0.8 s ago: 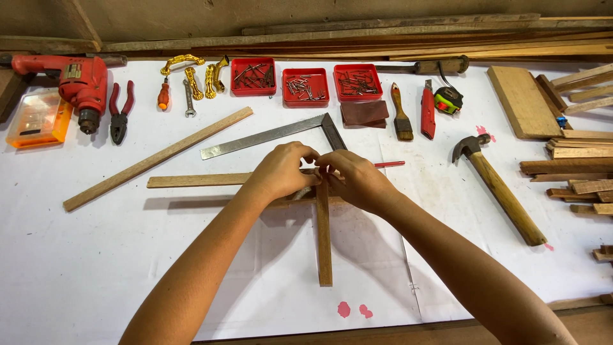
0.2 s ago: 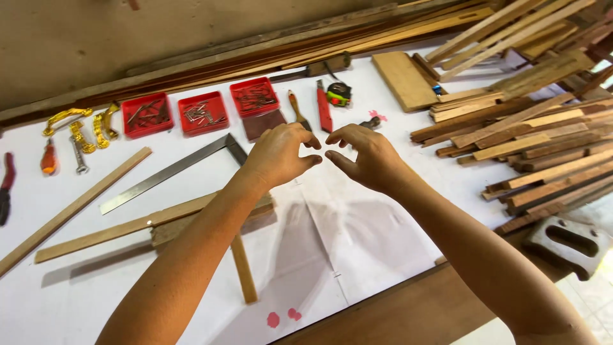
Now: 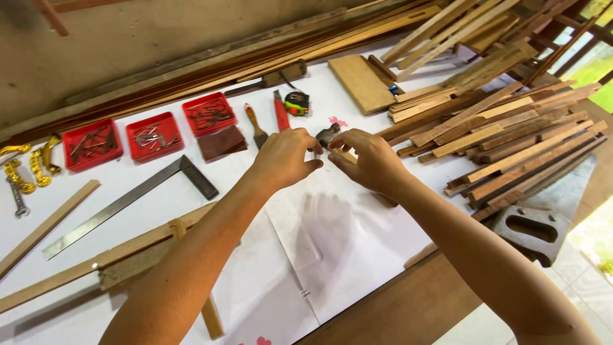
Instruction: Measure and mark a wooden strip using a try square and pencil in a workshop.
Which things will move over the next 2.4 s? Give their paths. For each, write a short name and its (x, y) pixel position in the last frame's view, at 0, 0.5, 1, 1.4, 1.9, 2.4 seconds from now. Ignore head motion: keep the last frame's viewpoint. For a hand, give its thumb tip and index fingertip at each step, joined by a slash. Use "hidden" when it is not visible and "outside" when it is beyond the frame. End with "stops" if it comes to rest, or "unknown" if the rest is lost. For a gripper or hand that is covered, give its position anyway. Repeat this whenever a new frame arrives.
claw hammer with wooden handle: (356, 165) (356, 165) (364, 160) (345, 146) (266, 174) (192, 182)
left hand: (321, 166)/(318, 155) (351, 156)/(358, 147) (351, 152)/(351, 152) (336, 150)/(329, 141) (241, 180)/(239, 171) (168, 162)/(171, 174)
right hand: (330, 158)/(333, 146) (367, 158)/(368, 145) (364, 160)/(367, 148) (345, 155)/(346, 135) (268, 186)/(265, 164) (183, 201)/(182, 175)

